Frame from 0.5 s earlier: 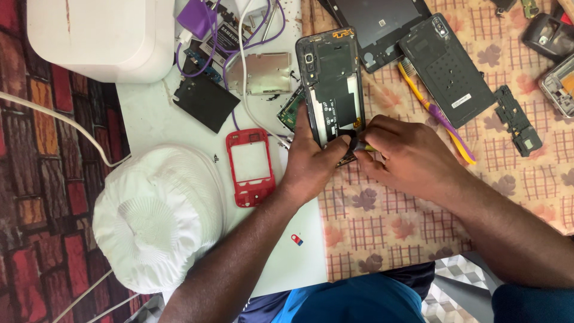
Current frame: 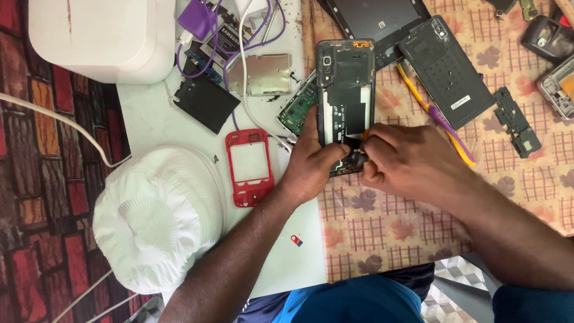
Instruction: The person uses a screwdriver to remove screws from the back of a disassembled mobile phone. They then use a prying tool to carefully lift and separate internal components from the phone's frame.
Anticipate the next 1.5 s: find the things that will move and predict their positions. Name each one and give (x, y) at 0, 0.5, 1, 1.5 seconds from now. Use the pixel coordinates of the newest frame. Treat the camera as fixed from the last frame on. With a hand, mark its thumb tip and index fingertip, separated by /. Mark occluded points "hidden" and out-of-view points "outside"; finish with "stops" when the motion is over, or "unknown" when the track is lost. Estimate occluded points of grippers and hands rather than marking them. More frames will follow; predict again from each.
disassembled black smartphone: (345, 106) (343, 104) (340, 103) (333, 97)
small yellow-green screwdriver with black cap: (362, 136) (475, 57) (486, 54) (436, 88)
right hand: (373, 159)/(381, 154) (460, 70)/(469, 63) (466, 62)/(478, 61) (411, 107)/(407, 82)

